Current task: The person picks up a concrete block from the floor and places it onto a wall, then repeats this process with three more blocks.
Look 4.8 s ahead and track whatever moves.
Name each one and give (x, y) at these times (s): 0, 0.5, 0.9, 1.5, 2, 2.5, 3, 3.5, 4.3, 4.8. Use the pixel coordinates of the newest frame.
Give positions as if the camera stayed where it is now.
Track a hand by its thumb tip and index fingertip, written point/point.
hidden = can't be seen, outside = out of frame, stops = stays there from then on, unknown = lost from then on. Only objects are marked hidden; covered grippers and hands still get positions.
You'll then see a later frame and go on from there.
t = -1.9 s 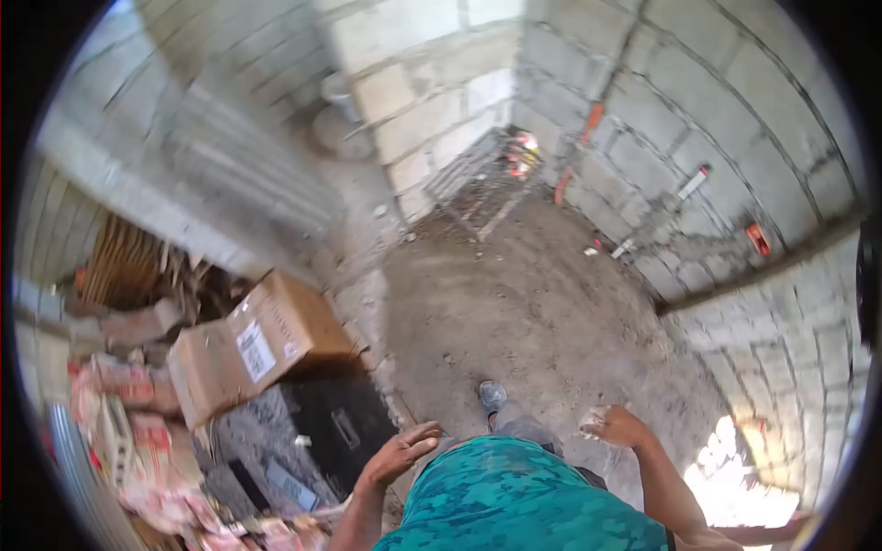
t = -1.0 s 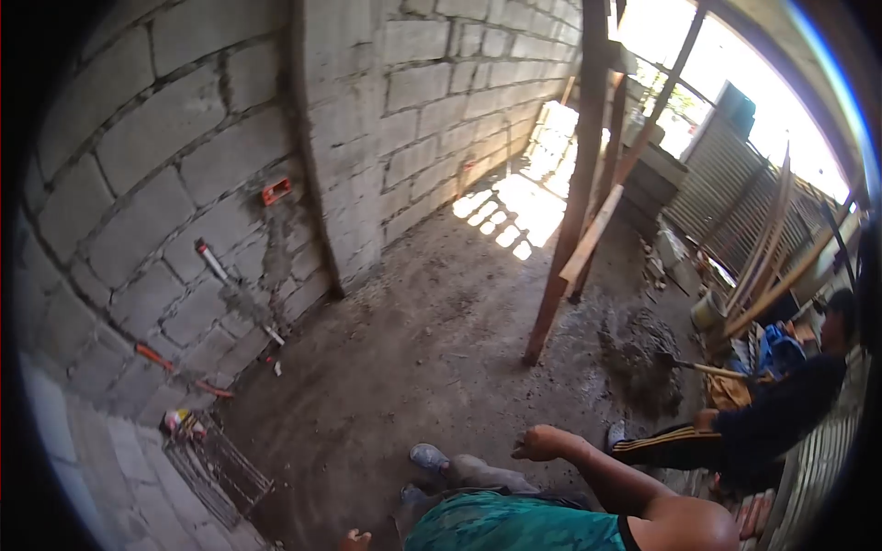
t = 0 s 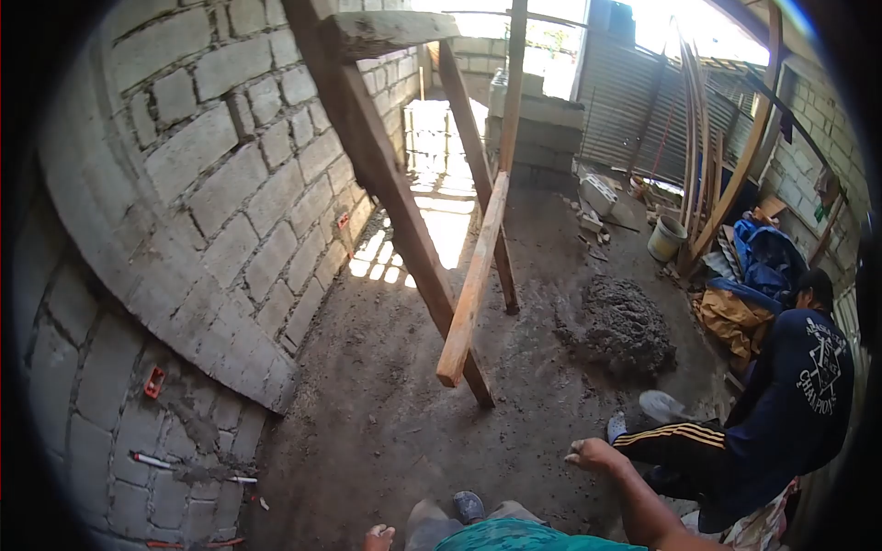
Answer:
left hand: (393, 526)/(389, 524) (473, 358)/(468, 347) (500, 282)/(475, 258) (496, 275)/(475, 272) (506, 235)/(491, 241) (528, 204)/(519, 211) (543, 148)/(541, 153) (539, 70)/(539, 72) (508, 65)/(507, 64) (504, 72)/(505, 74)
right hand: (566, 461)/(571, 458) (580, 442)/(583, 444) (620, 388)/(620, 394) (639, 295)/(638, 302) (607, 218)/(609, 225) (598, 207)/(600, 211) (582, 143)/(585, 143) (559, 98)/(565, 95) (540, 88)/(545, 82) (538, 88)/(544, 84)

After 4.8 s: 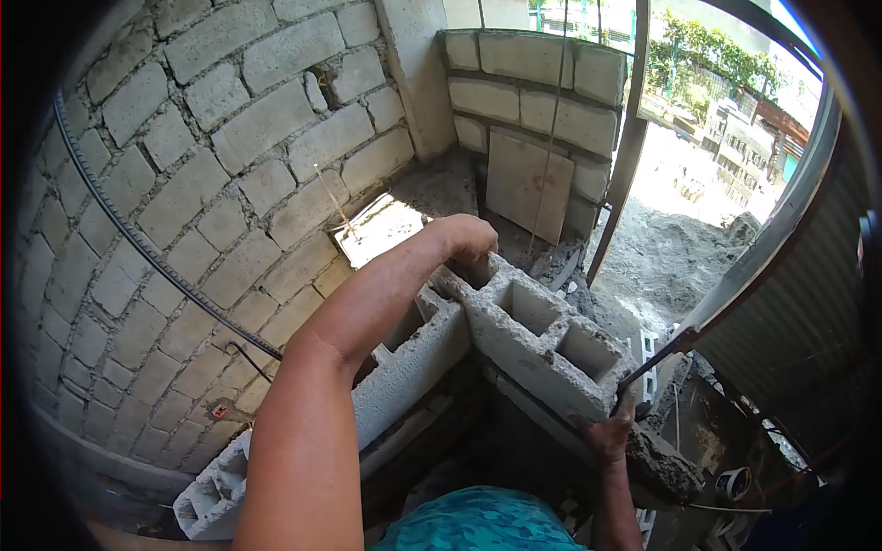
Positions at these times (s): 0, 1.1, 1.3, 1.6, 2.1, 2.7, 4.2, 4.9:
left hand: (467, 259)/(478, 259) (468, 247)/(478, 246) (461, 256)/(475, 253) (459, 258)/(474, 256) (461, 256)/(472, 251) (466, 250)/(476, 251) (467, 263)/(481, 256) (445, 242)/(425, 232)
right hand: (567, 415)/(630, 373) (577, 405)/(641, 360) (573, 401)/(639, 352) (572, 403)/(637, 352) (577, 397)/(638, 351) (577, 402)/(643, 356) (570, 413)/(635, 367) (569, 437)/(640, 373)

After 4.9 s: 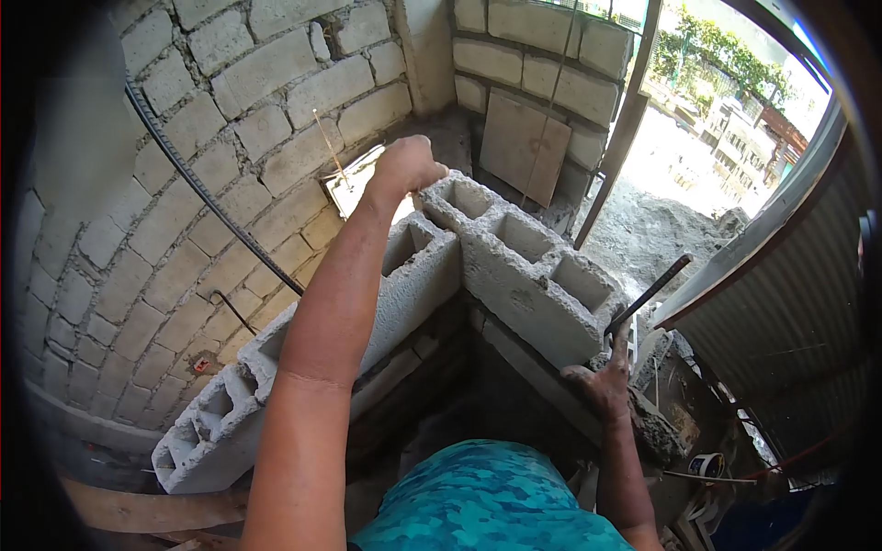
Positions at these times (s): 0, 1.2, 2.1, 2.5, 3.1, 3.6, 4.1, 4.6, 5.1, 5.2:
grey hollow concrete block: (525, 269) (508, 269) (526, 273) (534, 269) (513, 263) (513, 263) (513, 263) (513, 263) (510, 270) (507, 268)
left hand: (446, 172)/(427, 164) (503, 328)/(496, 314) (442, 199)/(430, 192) (436, 183)/(426, 186) (426, 180)/(425, 188) (427, 183)/(425, 194) (426, 180)/(422, 189) (430, 179)/(424, 189) (453, 185)/(424, 197) (447, 185)/(421, 195)
right hand: (560, 376)/(630, 320) (563, 364)/(624, 315) (567, 358)/(630, 307) (660, 353)/(674, 331) (432, 128)/(442, 155) (427, 139)/(428, 141) (469, 80)/(474, 103) (723, 349)/(707, 331) (575, 366)/(631, 302) (578, 361)/(636, 299)

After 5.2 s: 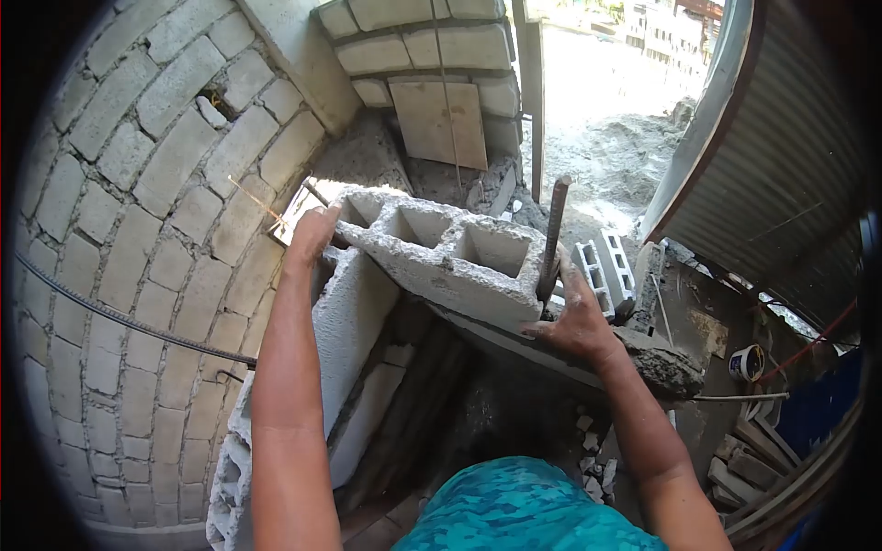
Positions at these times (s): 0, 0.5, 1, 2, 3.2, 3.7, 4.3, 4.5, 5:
grey hollow concrete block: (643, 433) (643, 433) (643, 433) (643, 433) (643, 433) (643, 432) (631, 434) (635, 438) (664, 498)
left hand: (338, 204)/(326, 221) (334, 206)/(331, 223) (493, 196)/(464, 153) (614, 394)/(598, 360) (633, 493)/(622, 491) (664, 458)/(660, 454) (656, 445)/(654, 443) (656, 453)/(653, 450) (695, 506)/(688, 497)
right hand: (523, 329)/(564, 240) (527, 331)/(564, 246) (599, 468)/(604, 439) (650, 530)/(656, 524) (699, 516)/(703, 507) (680, 527)/(683, 521) (683, 523)/(688, 515) (691, 520)/(692, 518) (708, 497)/(687, 505)

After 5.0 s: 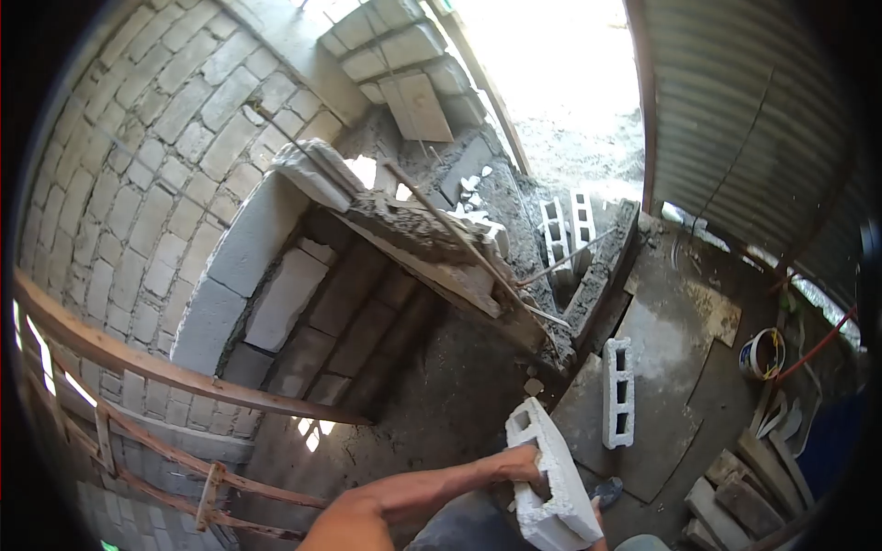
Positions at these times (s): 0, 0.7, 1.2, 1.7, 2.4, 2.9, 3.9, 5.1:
grey hollow concrete block: (551, 479) (304, 357) (285, 234) (365, 198) (397, 187) (394, 195) (313, 206) (416, 183)
left hand: (539, 487)/(545, 472) (129, 435)/(149, 369) (207, 280)/(231, 263) (289, 234)/(327, 221) (317, 215)/(359, 207) (327, 220)/(361, 211) (281, 215)/(281, 203) (339, 202)/(382, 211)
right hand: (584, 492)/(555, 492) (285, 389)/(280, 383) (207, 241)/(226, 233) (258, 173)/(269, 158) (301, 153)/(314, 145) (291, 162)/(303, 150) (245, 155)/(252, 142) (339, 143)/(346, 134)

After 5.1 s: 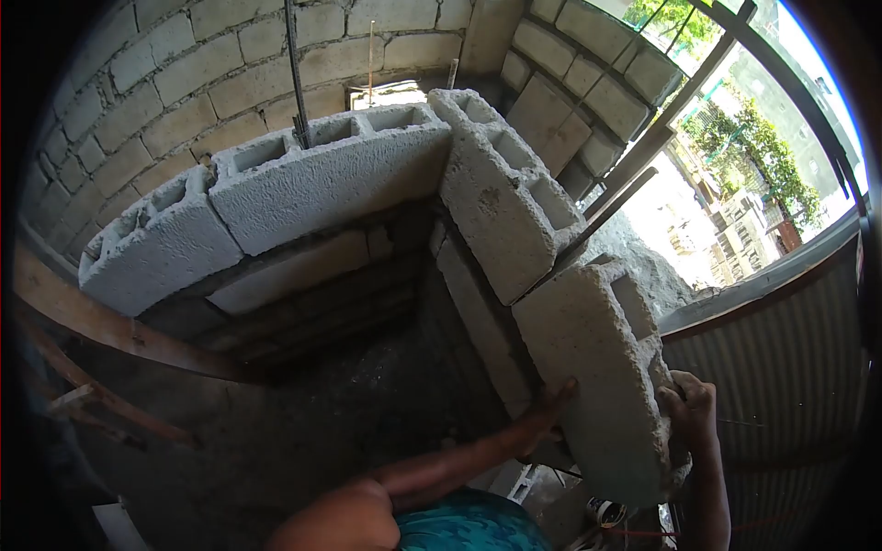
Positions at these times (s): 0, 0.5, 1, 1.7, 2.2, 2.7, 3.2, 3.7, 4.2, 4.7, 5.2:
grey hollow concrete block: (604, 375) (598, 371) (611, 371) (629, 388) (631, 412) (619, 396) (630, 409) (628, 410) (629, 414) (606, 387) (600, 376)
left hand: (574, 381)/(568, 382) (563, 379)/(556, 394) (548, 396)/(534, 399) (635, 327)/(561, 273) (628, 316)/(566, 270) (601, 301)/(563, 266) (627, 322)/(615, 307) (619, 319)/(605, 302) (617, 320)/(596, 293) (570, 267)/(531, 244) (454, 480)/(444, 471)
right hand: (664, 394)/(667, 378) (656, 384)/(662, 369) (658, 385)/(664, 370) (658, 386)/(660, 374) (685, 460)/(653, 436) (632, 472)/(628, 467) (649, 475)/(629, 451) (638, 480)/(638, 445) (669, 483)/(653, 438) (686, 463)/(654, 426) (703, 458)/(668, 431)

